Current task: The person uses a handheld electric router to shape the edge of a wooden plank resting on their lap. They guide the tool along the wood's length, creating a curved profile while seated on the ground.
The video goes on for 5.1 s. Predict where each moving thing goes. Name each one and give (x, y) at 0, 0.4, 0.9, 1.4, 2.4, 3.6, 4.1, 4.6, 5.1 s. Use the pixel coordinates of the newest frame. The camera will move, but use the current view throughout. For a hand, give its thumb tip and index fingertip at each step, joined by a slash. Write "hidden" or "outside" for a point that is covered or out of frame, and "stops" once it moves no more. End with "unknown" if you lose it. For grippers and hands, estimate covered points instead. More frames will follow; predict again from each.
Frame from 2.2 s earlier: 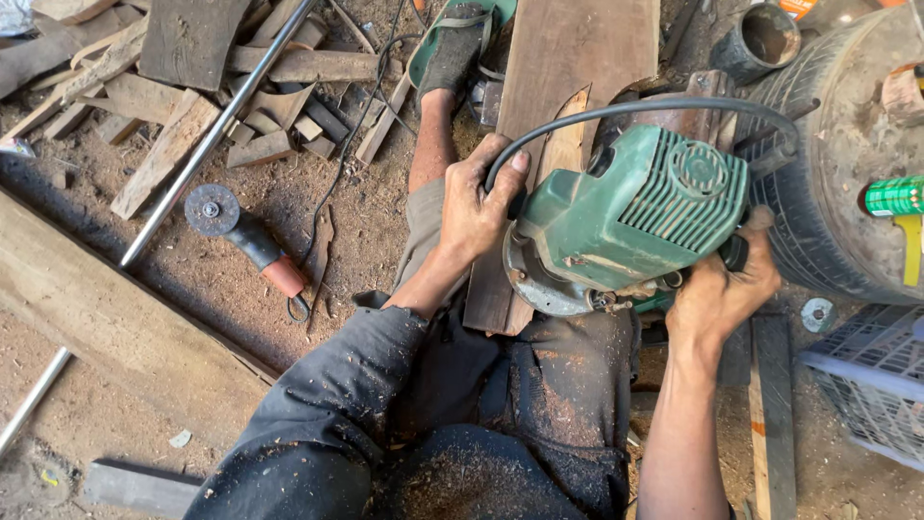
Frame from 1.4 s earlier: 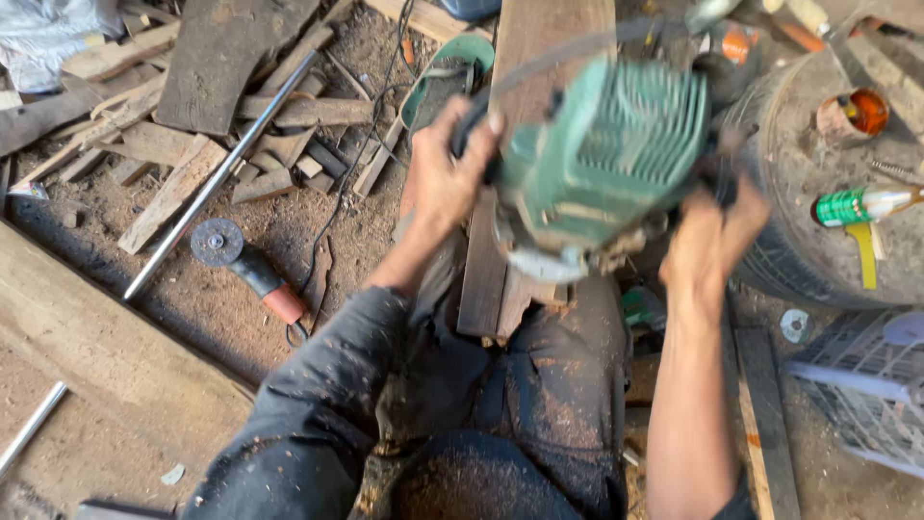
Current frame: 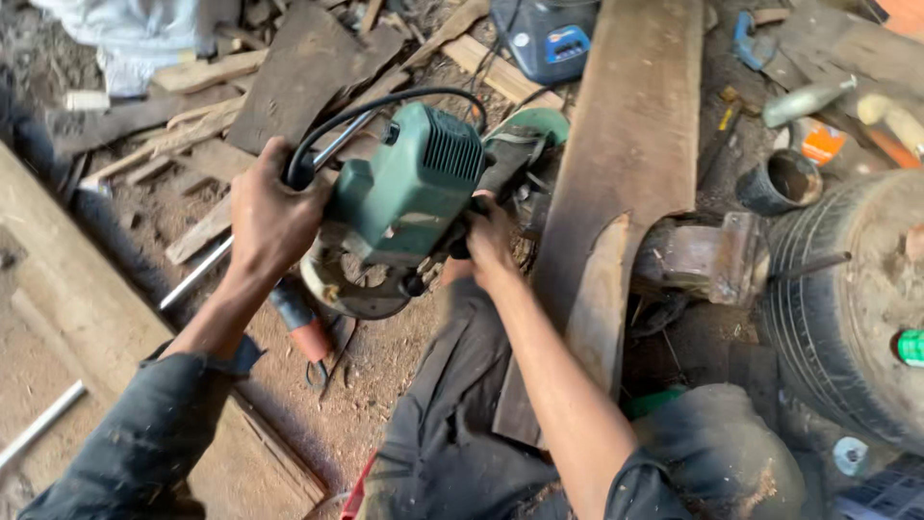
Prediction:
green electric router: (397, 202) (459, 170) (691, 181) (691, 180) (708, 177) (710, 178) (710, 177) (711, 182) (714, 185)
left hand: (321, 181)/(312, 169) (372, 138)/(360, 121) (595, 142)/(581, 133) (603, 142)/(584, 144) (613, 134)/(598, 131) (622, 132)/(611, 128) (620, 134)/(607, 134) (624, 138)/(608, 135) (621, 144)/(606, 139)
right hand: (467, 216)/(461, 207) (533, 199)/(532, 168) (747, 210)/(746, 175) (755, 214)/(757, 181) (766, 214)/(772, 185) (775, 206)/(778, 197) (780, 207)/(779, 201) (781, 213)/(782, 191) (783, 220)/(785, 194)

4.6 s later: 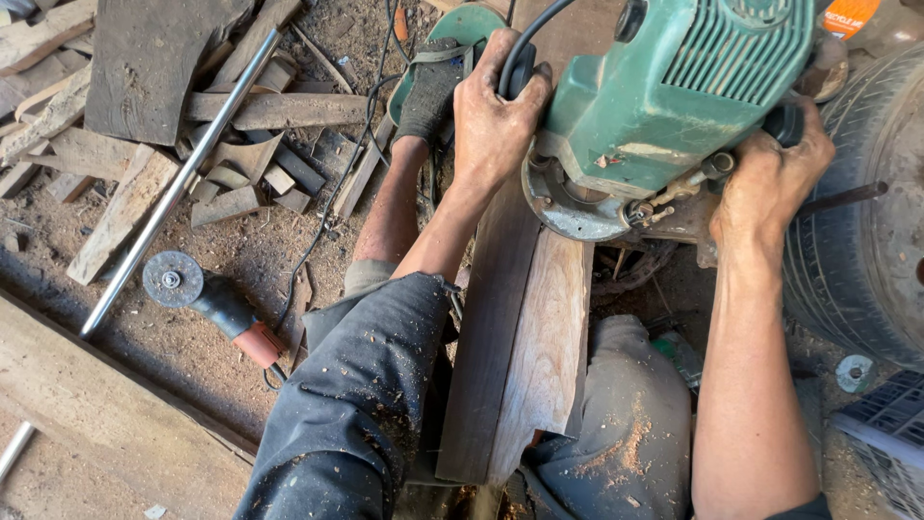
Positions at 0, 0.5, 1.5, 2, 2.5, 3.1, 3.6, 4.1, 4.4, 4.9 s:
green electric router: (661, 108) (664, 114) (661, 97) (650, 97) (646, 105) (634, 119) (631, 132) (622, 143) (619, 148) (615, 158)
left hand: (545, 70)/(525, 69) (541, 81)/(522, 76) (536, 66)/(518, 59) (528, 66)/(511, 62) (521, 77)/(504, 69) (510, 95)/(493, 90) (501, 109)/(483, 106) (496, 126)/(480, 120) (490, 133)/(475, 126) (488, 144)/(475, 137)
right hand: (749, 132)/(748, 104) (751, 142)/(752, 109) (746, 116)/(745, 102) (733, 121)/(734, 103) (734, 128)/(734, 98) (716, 132)/(721, 96) (712, 142)/(722, 114) (708, 152)/(719, 114) (708, 154)/(714, 116) (707, 160)/(706, 118)

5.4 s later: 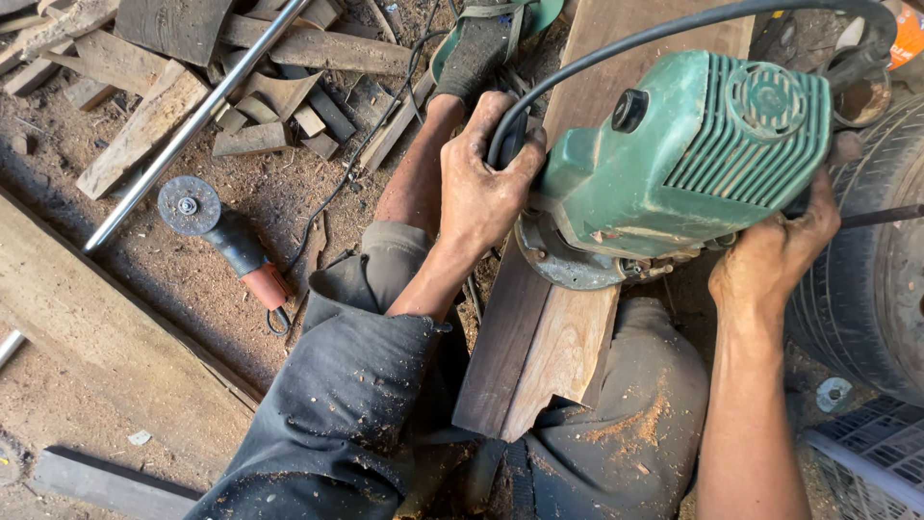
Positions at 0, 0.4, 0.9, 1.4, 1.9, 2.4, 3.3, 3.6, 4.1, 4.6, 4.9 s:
green electric router: (661, 170) (651, 170) (768, 10) outside (680, 53) (736, 73) (736, 80) (744, 74) stops
left hand: (536, 137)/(523, 127) (527, 142)/(517, 129) outside outside (538, 3)/outside (633, 3)/outside (628, 22)/(607, 25) (631, 20)/(615, 12) (632, 18)/(615, 12) (627, 21)/outside (623, 23)/(610, 11)
right hand: (757, 174)/(775, 129) (748, 187)/(757, 136) (900, 90)/(880, 76) outside (797, 66)/(794, 57) (816, 104)/(828, 78) (811, 125)/(832, 90) (820, 125)/(838, 90) (824, 120)/(844, 82) (822, 117)/(843, 73) (818, 114)/(839, 73)

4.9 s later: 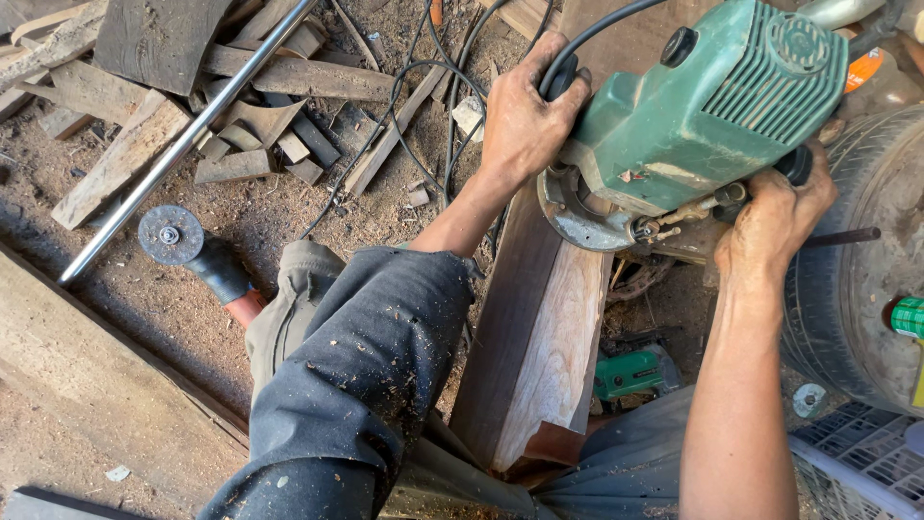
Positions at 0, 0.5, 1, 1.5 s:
green electric router: (687, 124) (679, 132) (727, 120) (502, 27)
left hand: (582, 78)/(571, 66) (572, 88)/(558, 82) (596, 48)/(588, 4) (362, 3)/outside
right hand: (754, 162)/(769, 128) (743, 165)/(761, 130) (829, 134)/(821, 124) (620, 35)/(624, 6)

